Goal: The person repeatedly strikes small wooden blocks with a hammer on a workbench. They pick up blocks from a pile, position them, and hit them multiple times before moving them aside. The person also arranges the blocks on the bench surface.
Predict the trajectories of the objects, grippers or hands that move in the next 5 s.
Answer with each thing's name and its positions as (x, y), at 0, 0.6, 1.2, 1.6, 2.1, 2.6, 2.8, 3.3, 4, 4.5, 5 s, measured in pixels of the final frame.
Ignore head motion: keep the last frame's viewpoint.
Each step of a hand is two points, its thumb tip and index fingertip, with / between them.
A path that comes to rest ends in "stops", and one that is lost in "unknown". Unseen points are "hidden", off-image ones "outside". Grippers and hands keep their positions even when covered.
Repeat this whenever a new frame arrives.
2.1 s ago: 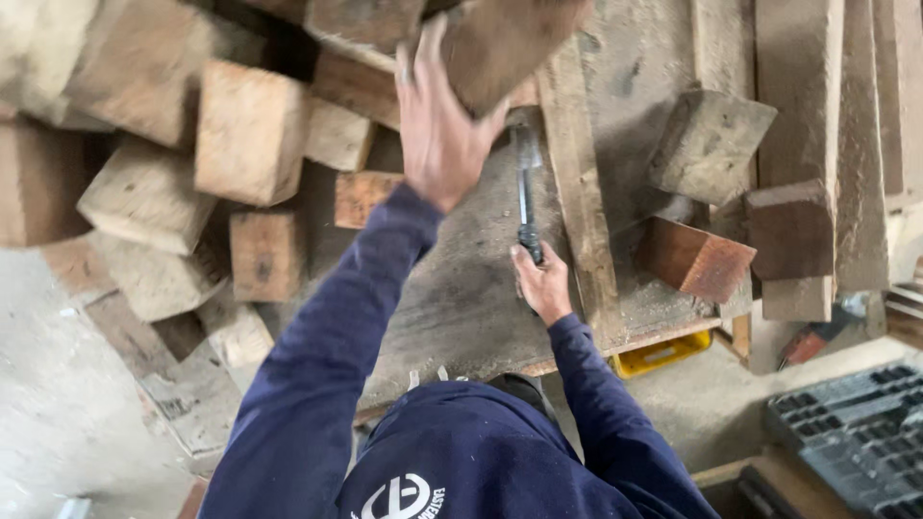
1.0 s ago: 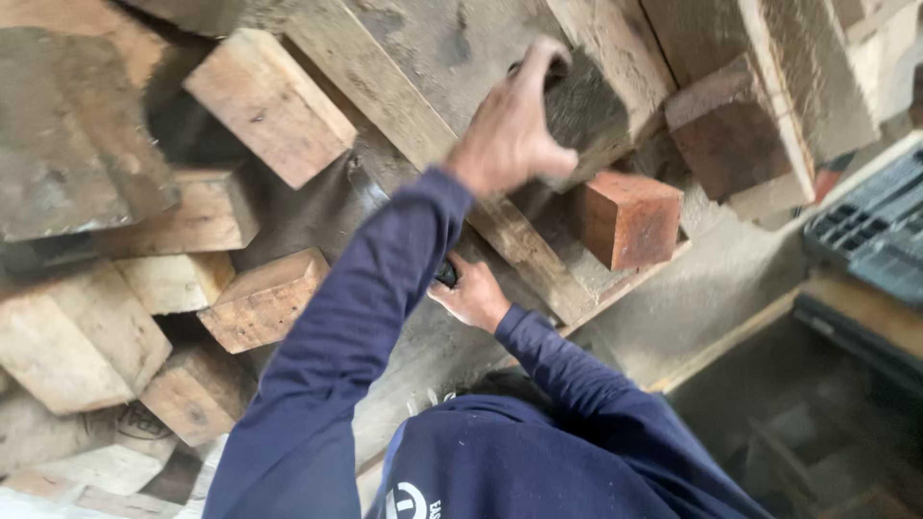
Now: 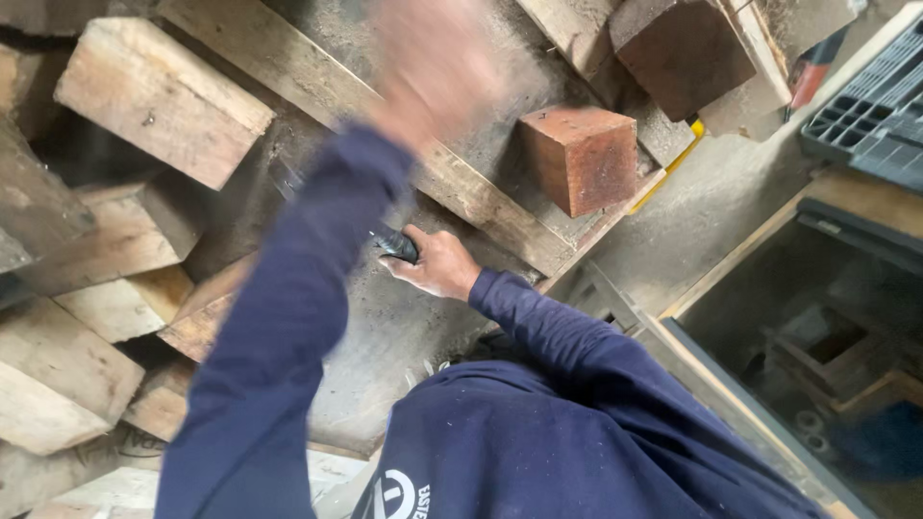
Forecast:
claw hammer with black grip: (378, 235) (360, 188) (359, 217) (351, 307) (287, 440) outside (292, 355) (313, 364) (284, 414) (310, 346) (325, 332)
reddish-orange wooden block: (580, 159) (464, 155) (225, 385) (239, 292) (237, 289) (231, 285) (232, 303) (234, 292) (229, 291) (247, 303) (233, 291)
left hand: (459, 63)/(483, 20) (451, 221)/(400, 167) (228, 452)/(198, 417) (284, 321)/(198, 340) (295, 313)/(202, 335) (288, 312)/(198, 330) (297, 332)/(198, 335) (297, 321)/(206, 334) (280, 321)/(195, 334) (285, 328)/(191, 346) (288, 326)/(203, 329)
right hand: (383, 260)/(400, 246) (399, 240)/(397, 221) (378, 260)/(389, 251) (390, 356)/(397, 346) (331, 468)/(337, 435) outside (344, 388)/(369, 366) (361, 397)/(386, 378) (369, 455)/(376, 440) (358, 382)/(378, 357) (384, 368)/(393, 352)

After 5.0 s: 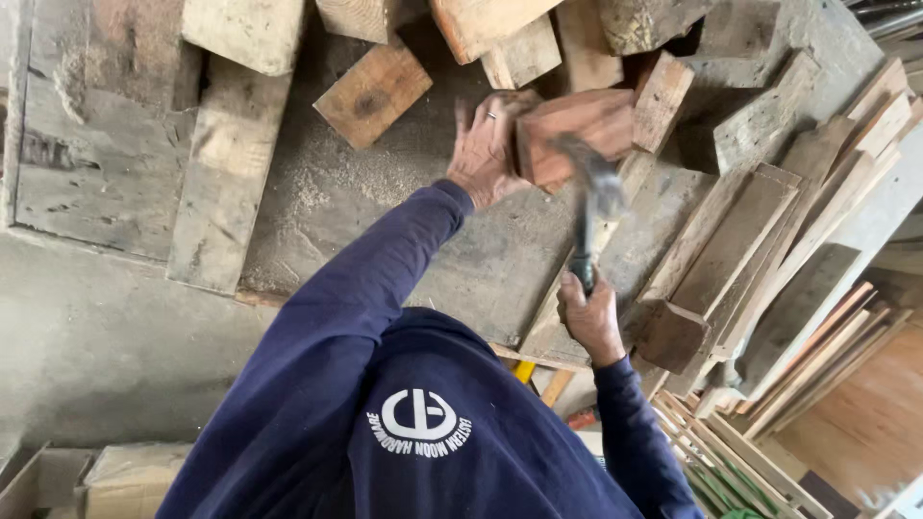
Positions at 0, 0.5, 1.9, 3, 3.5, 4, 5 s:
claw hammer with black grip: (587, 223) (642, 292) (601, 221) (604, 226) (618, 227) (777, 429) (598, 241)
reddish-orange wooden block: (574, 134) (573, 136) (665, 76) (488, 128) (514, 143) (535, 162) (520, 168)
left hand: (544, 182)/(529, 104) (542, 176)/(523, 104) (762, 73)/(703, 123) (499, 106)/(505, 177) (531, 195)/(503, 114) (522, 206)/(527, 128) (538, 216)/(535, 135)
right hand: (572, 281)/(576, 282) (611, 286)/(605, 288) (577, 254)/(569, 260) (577, 251)/(568, 261) (579, 259)/(577, 264) (767, 462)/(760, 388) (573, 288)/(560, 290)

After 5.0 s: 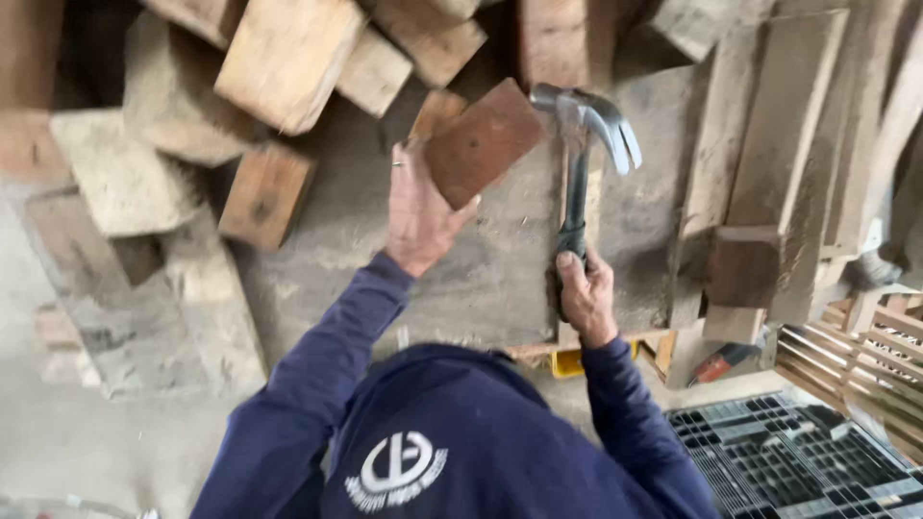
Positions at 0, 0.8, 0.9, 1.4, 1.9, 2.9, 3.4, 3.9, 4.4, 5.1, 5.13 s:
claw hammer with black grip: (577, 190) (589, 180) (589, 187) (591, 176) (618, 183) (530, 237) (550, 238) (723, 282) (911, 355) (588, 205) (591, 201)
reddish-orange wooden block: (482, 143) (603, 67) stops
dark brown wooden block with nails: (744, 267) (744, 267) (744, 267) (711, 337) (588, 203) (454, 139) (520, 115) (515, 112) (508, 117) (520, 118) (517, 121)
left hand: (482, 202)/(427, 132) (733, 291)/(813, 257) (735, 301)/(825, 308) (714, 297)/(754, 315) (587, 267)/(544, 192) (436, 178)/(396, 147) (512, 175)/(449, 114) (509, 173)/(445, 114) (515, 176)/(449, 118) (529, 183)/(460, 116) (528, 187)/(463, 116)
right hand: (565, 253)/(558, 257) (550, 246)/(559, 235) (555, 251)/(562, 241) (559, 254)/(563, 245) (578, 244)/(579, 235) (513, 288)/(516, 286) (532, 296)/(533, 295) (659, 304)/(654, 297) (714, 301)/(695, 300) (613, 289)/(608, 285) (623, 290)/(616, 285)

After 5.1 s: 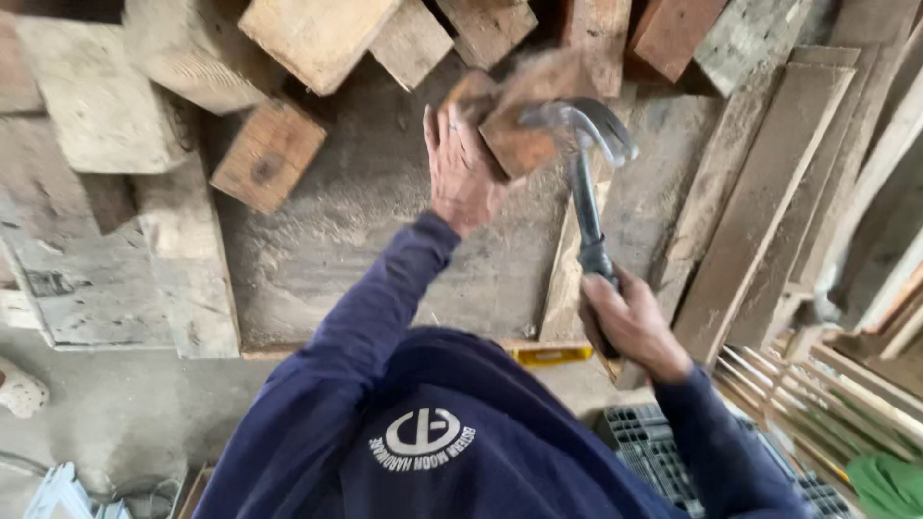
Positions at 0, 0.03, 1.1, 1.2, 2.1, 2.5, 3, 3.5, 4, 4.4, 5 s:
claw hammer with black grip: (586, 209) (589, 206) (599, 194) (639, 191) (531, 240) (568, 250) (543, 237) (739, 361) (623, 220) (548, 242) (550, 250)
dark brown wooden block with nails: (534, 115) (530, 117) (535, 119) (552, 116) (466, 141) (466, 159) (467, 177) (485, 161) (488, 140) (475, 157) (503, 141)
left hand: (533, 180)/(478, 103) (532, 184)/(481, 103) (531, 185)/(483, 106) (533, 185)/(482, 108) (416, 145)/(434, 149) (397, 160)/(467, 191) (441, 248)/(374, 185) (487, 201)/(440, 151) (484, 200)/(437, 141) (482, 200)/(434, 148) (497, 187)/(445, 118)
right hand: (600, 292)/(593, 288) (610, 293)/(602, 289) (610, 262)/(599, 269) (618, 262)/(599, 271) (525, 290)/(517, 299) (537, 310)/(533, 306) (525, 297)/(524, 287) (688, 371)/(661, 371) (603, 320)/(588, 309) (563, 292)/(550, 293) (553, 312)/(544, 317)

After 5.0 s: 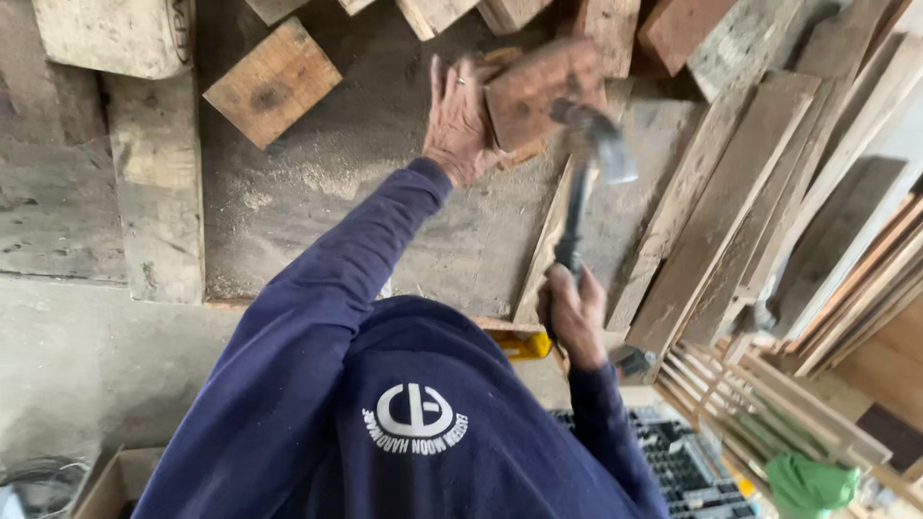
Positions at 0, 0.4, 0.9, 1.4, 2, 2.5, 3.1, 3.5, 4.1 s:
claw hammer with black grip: (575, 209) (820, 439) (851, 423) (552, 218) (646, 150) (610, 184) (607, 165) (617, 176) hidden
dark brown wooden block with nails: (542, 94) (550, 86) (559, 92) (571, 98) outside outside hidden hidden hidden
left hand: (526, 142)/(485, 61) (537, 134)/(496, 62) (532, 145)/(502, 61) (539, 149)/(514, 66) (663, 34)/outside (633, 67)/outside (448, 157)/(426, 94) (444, 169)/(428, 105) (439, 159)/(430, 99)
right hand: (573, 270)/(559, 277) (688, 331)/(664, 288) (785, 434)/(744, 351) (538, 259)/(527, 264) (602, 202)/(591, 207) (570, 226)/(581, 232) (566, 211)/(578, 220) (583, 215)/(596, 222) unknown

